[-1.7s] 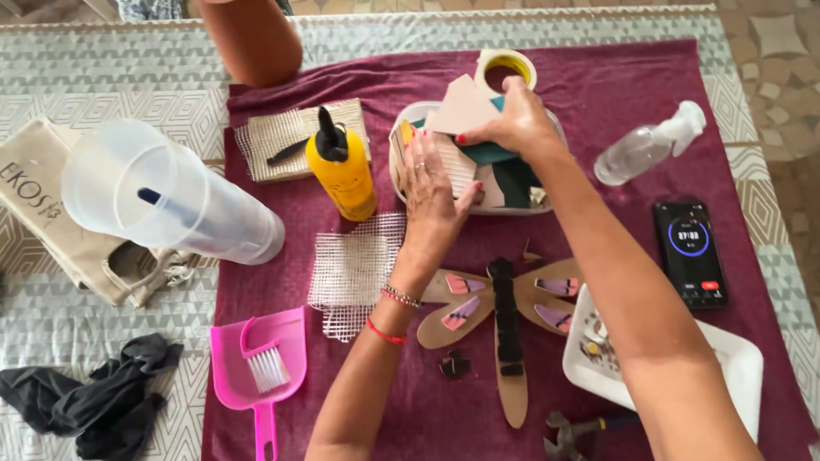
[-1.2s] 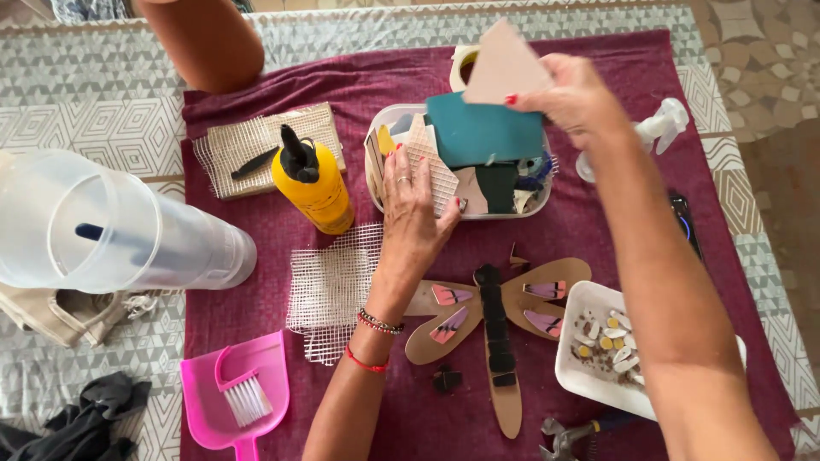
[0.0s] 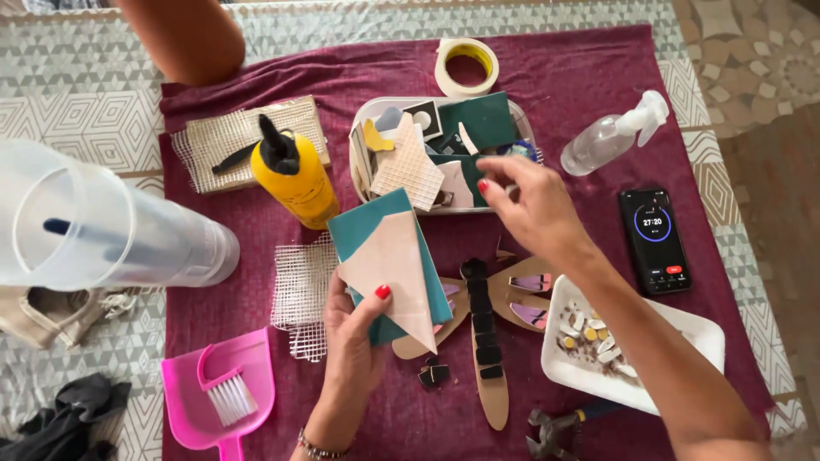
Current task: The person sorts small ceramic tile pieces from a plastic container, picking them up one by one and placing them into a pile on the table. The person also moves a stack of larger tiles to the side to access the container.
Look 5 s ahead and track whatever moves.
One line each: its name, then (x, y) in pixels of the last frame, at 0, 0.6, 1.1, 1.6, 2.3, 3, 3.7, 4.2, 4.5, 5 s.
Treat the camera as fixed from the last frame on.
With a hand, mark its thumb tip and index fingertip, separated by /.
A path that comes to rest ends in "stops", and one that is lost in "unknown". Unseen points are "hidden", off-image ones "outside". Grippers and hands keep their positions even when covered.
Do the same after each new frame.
pale pink triangular tile: (391, 271) (391, 277) (354, 277) (359, 263) (361, 262) (374, 241) hidden hidden hidden hidden
teal rectangular tile: (365, 228) (367, 240) (354, 248) (348, 249) (352, 247) (354, 244) (344, 245) (350, 244) stops
beige waffle-backed tile: (407, 169) (424, 129) (382, 278) (386, 286) (388, 285) (393, 252) (385, 258) (393, 259) (394, 258) (393, 252)
small dark green tile: (464, 173) (464, 173) (464, 173) (471, 167) (521, 99) (367, 298) (365, 295) (367, 295) (370, 294) (345, 288)
thin white tile sliver: (468, 138) (468, 138) (468, 138) (459, 132) (539, 60) (401, 279) (407, 304) (412, 306) (413, 306) hidden
white tile with blue and black circles: hidden (393, 161) (393, 161) (393, 161) (393, 161) (393, 161) (393, 161) (391, 155) (455, 146) (389, 304)
left hand: (386, 286)/(364, 263) (381, 287)/(368, 276) (370, 296)/(371, 284) (378, 294)/(361, 279) (388, 297)/(366, 282) (390, 296)/(377, 276) (386, 283)/(362, 283) (383, 293)/(368, 272) stops
right hand: (481, 184)/(478, 169) (438, 150)/(444, 129) (397, 308)/(404, 250) (460, 189)/(453, 141) (544, 79)/(545, 68) (401, 294)/(390, 273) (435, 185)/(433, 175) (398, 155)/(396, 142) (470, 129)/(468, 110) (409, 262)/(402, 257)

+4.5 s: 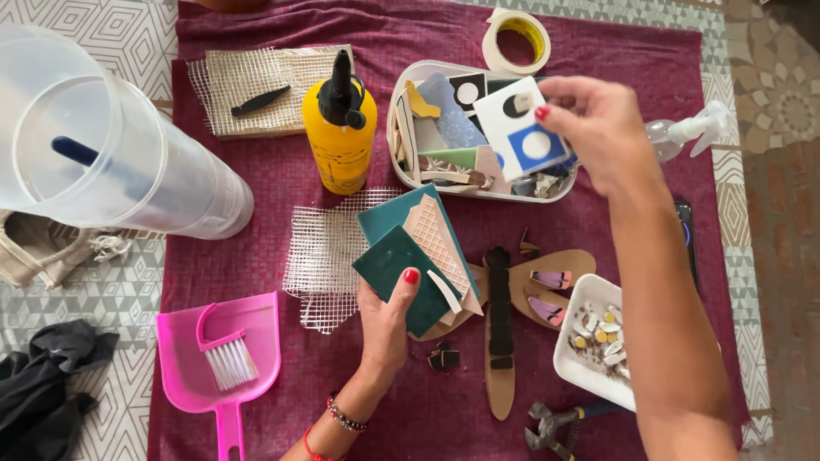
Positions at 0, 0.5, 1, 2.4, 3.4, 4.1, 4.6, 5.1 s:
beige waffle-backed tile: (434, 238) (432, 232) (435, 232) (432, 217) (431, 232) stops
small dark green tile: (400, 273) (374, 262) (376, 259) (384, 258) (392, 251) (395, 242) (398, 244) (412, 241)
thin white tile sliver: (445, 291) hidden hidden hidden (384, 281) (380, 277) (386, 283) (385, 295)
white tile with blue and black circles: (521, 128) (421, 286) (421, 285) (423, 283) (423, 271) (423, 269) (425, 271) (426, 256)
pink and brown patterned tile pieces: (471, 173) (471, 173) (464, 169) (454, 267) (435, 311) (434, 309) (436, 311) (420, 331)
light green strip with black tile: (451, 159) (451, 159) (451, 159) (451, 159) (451, 159) (495, 141) (482, 189) (417, 271)
left hand: (411, 271)/(399, 252) (415, 272)/(396, 249) (426, 265)/(406, 256) (407, 275)/(402, 254) (407, 251)/(398, 269) (405, 265)/(397, 259) (410, 271)/(400, 267) (424, 273)/(413, 277)
right hand: (540, 112)/(537, 91) (454, 245)/(448, 239) (463, 183)/(477, 142) (463, 270)/(460, 250) (479, 206)/(485, 185) (525, 151)/(526, 127) (524, 205)/(514, 179) (447, 288)/(446, 258)

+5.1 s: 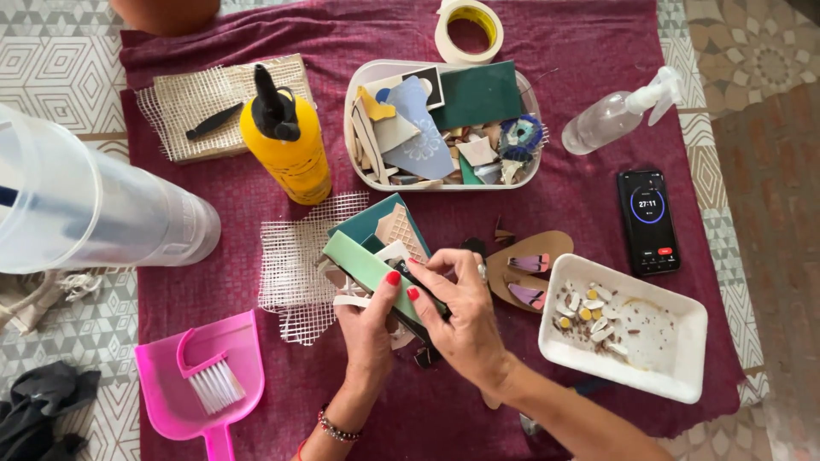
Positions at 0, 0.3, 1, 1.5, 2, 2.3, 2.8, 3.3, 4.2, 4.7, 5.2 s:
light green strip with black tile: (377, 275) (385, 284) stops
large dark green tile with brown back: (478, 95) (478, 95) (582, 22) (537, 104) (511, 125) (503, 147) stops
light blue tile with cream back: (418, 128) (418, 128) (418, 128) (418, 128) (418, 128) (410, 128) (480, 58) (523, 120) (521, 154) stops
white tile with black and blue circles: (422, 87) (422, 87) (422, 87) (422, 87) (422, 87) (422, 87) (422, 87) (422, 87) (423, 79) (536, 130) (536, 143)
right hand: (413, 288)/(409, 258) (507, 113)/(521, 86) outside (545, 151)/(552, 137) (489, 189)/(501, 163) (429, 163)/(435, 133) (532, 65)/(524, 53) (523, 158)/(514, 142) (463, 62)/(466, 83) (551, 136)/(552, 107) (448, 89)/(449, 88)

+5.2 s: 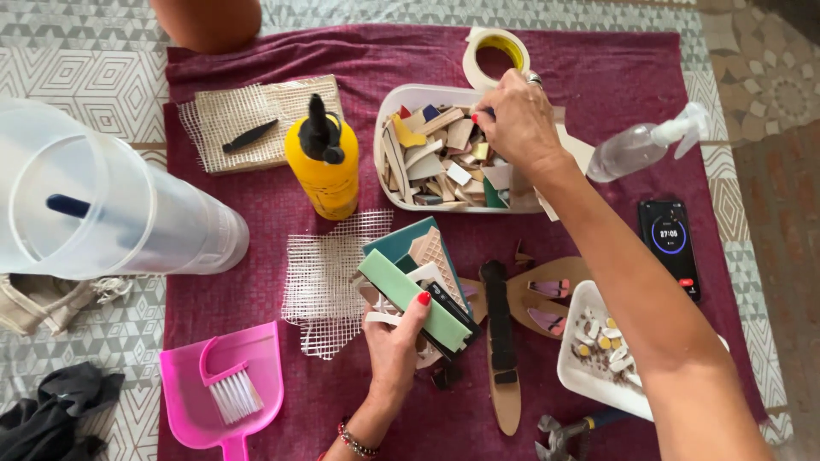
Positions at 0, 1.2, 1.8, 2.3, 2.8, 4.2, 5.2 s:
black triangular tile piece: (487, 115) (540, 160) (603, 320) (574, 413) (519, 420) (511, 401) (511, 401)
left hand: (425, 294)/(414, 284) (428, 294)/(413, 300) (420, 291)/(408, 300) (429, 292)/(414, 301) (430, 298)/(407, 297) (425, 296)/(408, 300) (419, 293)/(410, 293)
right hand: (475, 114)/(476, 113) (556, 160)/(573, 140) (614, 315)/(618, 297) (575, 398)/(575, 391) (520, 397)/(524, 399) (543, 383)/(539, 370) (507, 180)/(477, 156)

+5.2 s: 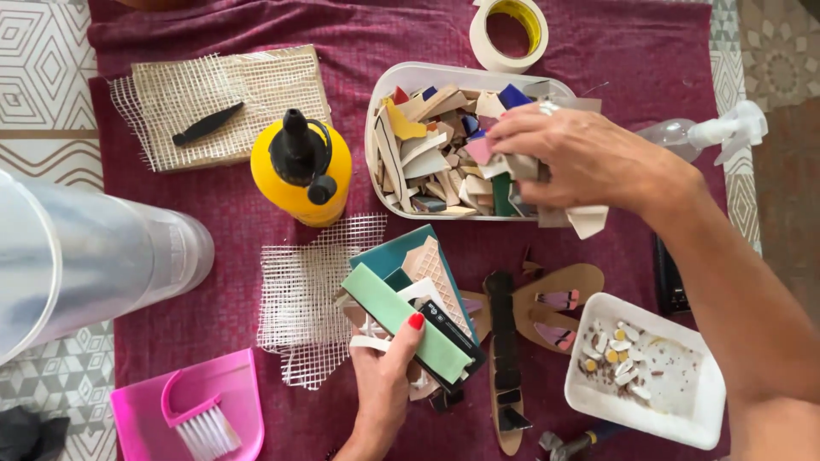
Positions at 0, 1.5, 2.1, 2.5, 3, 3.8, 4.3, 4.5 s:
black square tile piece: hidden (486, 137) (521, 169) (555, 135) (582, 159) stops
yellow curved tile shard: (404, 123) (404, 123) (404, 123) (404, 123) (404, 123) (403, 139) (451, 109) (466, 100)
right hand: (524, 184)/(489, 154) (506, 148)/(506, 159) (536, 184)/(535, 194) (554, 146)/(552, 146) (591, 177)/(591, 168) (425, 179)/(388, 158) (457, 163)/(426, 161) (483, 156)/(460, 162)

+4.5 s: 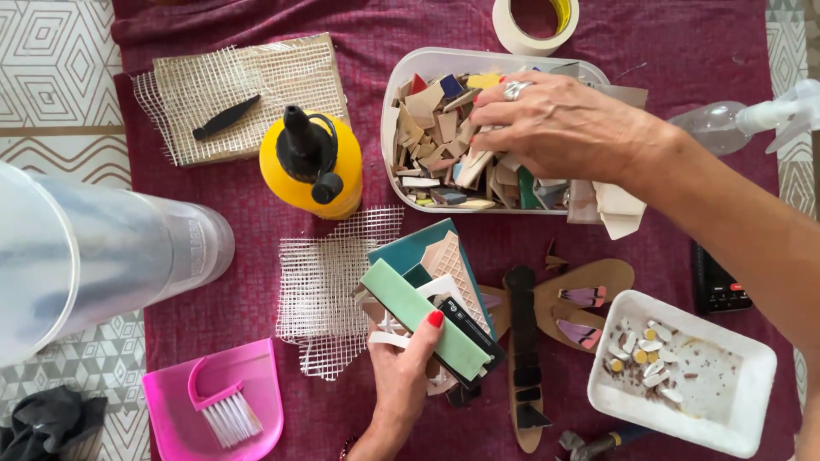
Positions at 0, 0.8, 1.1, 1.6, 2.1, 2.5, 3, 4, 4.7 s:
dark grey tile shard: hidden hidden hidden hidden (467, 134) (486, 128) hidden hidden hidden
yellow curved tile shard: (483, 81) (469, 70) stops
right hand: (501, 141)/(476, 148) (444, 197)/(432, 207) (503, 144)/(476, 175) (497, 192)/(448, 191) (480, 114)/(479, 139) (479, 113)/(492, 111) (442, 131)/(408, 131) (446, 172)/(446, 165) (493, 115)/(465, 116)

